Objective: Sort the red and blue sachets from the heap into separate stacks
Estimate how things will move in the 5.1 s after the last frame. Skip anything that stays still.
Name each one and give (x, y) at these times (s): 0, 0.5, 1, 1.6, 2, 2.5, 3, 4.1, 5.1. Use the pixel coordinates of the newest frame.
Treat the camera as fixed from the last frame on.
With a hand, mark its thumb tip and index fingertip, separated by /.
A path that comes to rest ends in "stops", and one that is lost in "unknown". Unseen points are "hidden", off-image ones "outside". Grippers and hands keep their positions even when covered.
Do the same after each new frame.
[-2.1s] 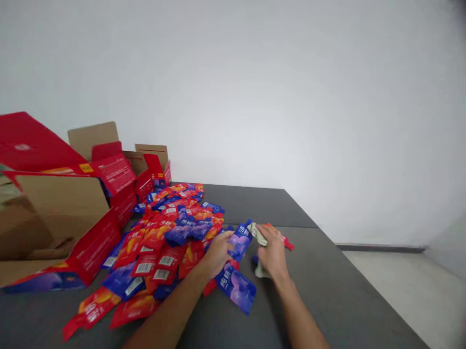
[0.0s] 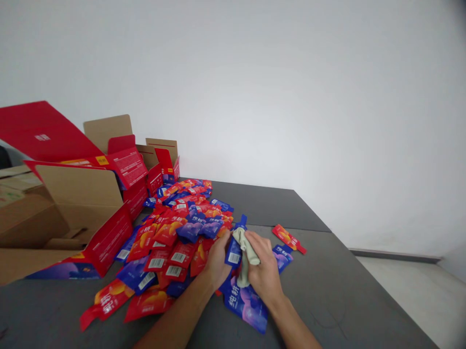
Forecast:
pale green cloth: (245, 252) (256, 245) (250, 255) (269, 260) (303, 278) (302, 276) (257, 235) (240, 255) (251, 248)
blue sachet: (236, 245) (241, 255) (234, 236) (209, 227) hidden hidden hidden hidden hidden
blue sachet: (282, 257) (282, 257) (282, 257) (282, 257) (282, 257) (295, 262) (248, 253) (230, 231) (242, 250)
left hand: (234, 232)/(241, 232) (241, 237)/(248, 238) (228, 236)/(232, 225) (220, 233)/(222, 225) (272, 252)/(269, 249) (277, 258)/(275, 245) (238, 233)/(245, 233) (231, 234)/(239, 228) (239, 233)/(244, 232)
right hand: (251, 256)/(242, 237) (263, 255)/(252, 232) (256, 259)/(241, 241) (277, 260)/(260, 240) (311, 272)/(295, 247) (308, 268)/(295, 245) (267, 244)/(254, 222) (247, 260)/(234, 242) (259, 256)/(246, 234)

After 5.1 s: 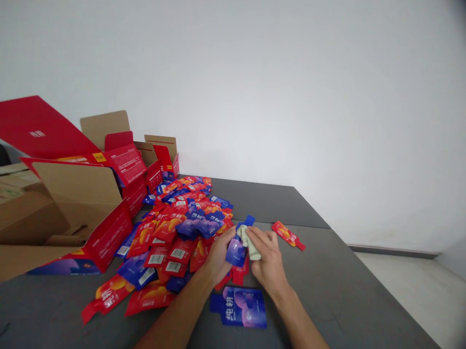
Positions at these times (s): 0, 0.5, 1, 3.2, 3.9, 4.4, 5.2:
pale green cloth: (250, 243) (249, 252) (268, 268) (256, 238) (244, 243) (256, 248) (254, 246)
blue sachet: (238, 246) (225, 232) (200, 232) hidden hidden hidden hidden
red sachet: (288, 235) (288, 235) (288, 235) (236, 232) (235, 238) (231, 237) (237, 232)
left hand: (238, 229)/(243, 228) (234, 228)/(233, 216) (219, 225)/(219, 225) (240, 254)/(244, 229) (237, 230)/(244, 233) (234, 229)/(235, 226) (244, 236)/(248, 223)
right hand: (258, 252)/(245, 231) (255, 253)/(240, 237) (274, 260)/(258, 242) (264, 241)/(252, 221) (253, 251)/(240, 229) (261, 243)/(253, 229) (262, 246)/(254, 226)

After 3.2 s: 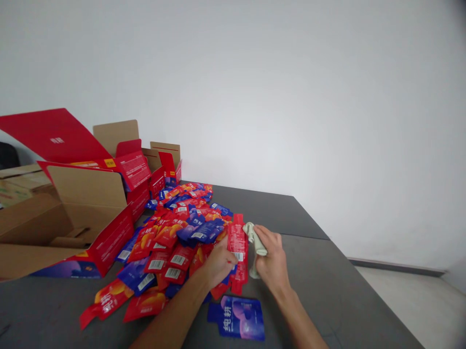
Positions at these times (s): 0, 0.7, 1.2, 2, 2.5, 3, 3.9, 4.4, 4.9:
pale green cloth: (255, 245) (245, 251) (256, 257) (255, 255) (256, 265) (242, 267) (165, 286) (105, 289) (91, 294)
left hand: (239, 262)/(244, 237) (237, 238)/(244, 241) (234, 237)/(235, 234) (244, 244)/(248, 231) (221, 246)/(224, 246) (228, 251)/(230, 245) (146, 285)/(164, 259) (71, 308)/(87, 286) (64, 303)/(74, 292)
right hand: (263, 250)/(252, 229) (252, 259)/(239, 236) (260, 252)/(253, 237) (261, 254)/(253, 235) (255, 249)/(252, 238) (242, 245)/(244, 235) (159, 278)/(167, 253) unknown

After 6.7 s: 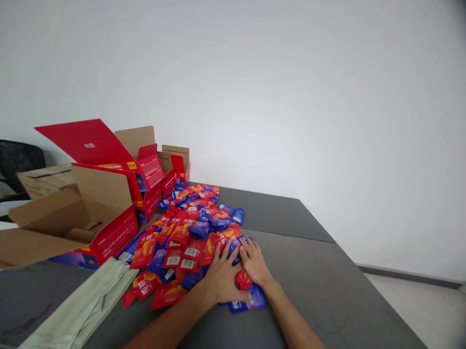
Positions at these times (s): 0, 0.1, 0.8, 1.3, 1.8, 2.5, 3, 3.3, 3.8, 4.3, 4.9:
heap of red and blue sachets: (191, 242) (190, 241) (187, 236) (183, 236) stops
red sachet: hidden hidden hidden (231, 247) (231, 247) (237, 236) (237, 242) (238, 243) (247, 252) (241, 255) (244, 267)
left hand: (251, 303)/(251, 256) (250, 299)/(249, 255) (226, 265)/(233, 243) (216, 261)/(227, 242) (224, 247)/(228, 244) (231, 241)/(227, 243) (239, 244)/(241, 243) (237, 245)/(238, 247) (252, 267)/(248, 258) (236, 241)/(237, 250) (241, 245)/(241, 255)
right hand: (242, 247)/(240, 240) (240, 246)/(239, 238) (233, 235)/(231, 229) (246, 246)/(242, 240) (239, 264)/(242, 243) (242, 248)/(247, 233) (243, 246)/(244, 237) (242, 243)/(241, 248) (257, 238)/(252, 249) (246, 240)/(242, 250) (248, 239)/(245, 252)

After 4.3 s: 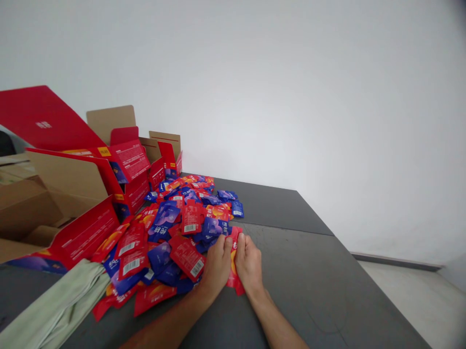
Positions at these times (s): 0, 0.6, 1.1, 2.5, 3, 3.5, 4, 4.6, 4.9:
red sachet: (234, 256) (238, 271) (245, 267) (259, 238) (279, 245) stops
red sachet: (236, 283) (236, 283) (236, 283) (236, 283) (236, 283) (244, 277) (248, 257) (243, 237) (241, 241)
left hand: (230, 239)/(231, 248) (235, 244)/(236, 254) (229, 236)/(231, 253) (248, 244)/(250, 242) (255, 246)/(263, 245) (233, 279)/(247, 264) (241, 267)/(248, 254) (245, 239)/(243, 244) (244, 239)/(243, 246)
right hand: (241, 238)/(236, 249) (243, 237)/(240, 251) (258, 232)/(255, 249) (257, 238)/(262, 223) (277, 250)/(275, 239) (277, 252)/(270, 242) (255, 251)/(245, 240) (253, 241)/(248, 250) (253, 240)/(249, 250)

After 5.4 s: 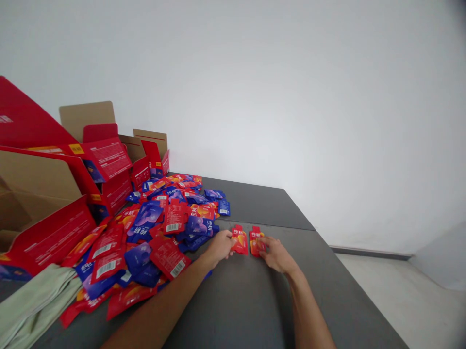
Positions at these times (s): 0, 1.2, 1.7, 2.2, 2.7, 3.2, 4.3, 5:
red sachet: hidden (239, 242) (235, 241) (238, 242) (237, 237) (233, 249) (225, 243) (243, 250)
red sachet: (239, 240) (238, 252) stops
left hand: (238, 240)/(236, 241) (238, 243)/(244, 242) (233, 240)/(236, 243) (232, 242)/(237, 245) (233, 240)/(234, 233) (236, 236)/(235, 232) (230, 233)/(228, 230) (239, 237)/(240, 239)

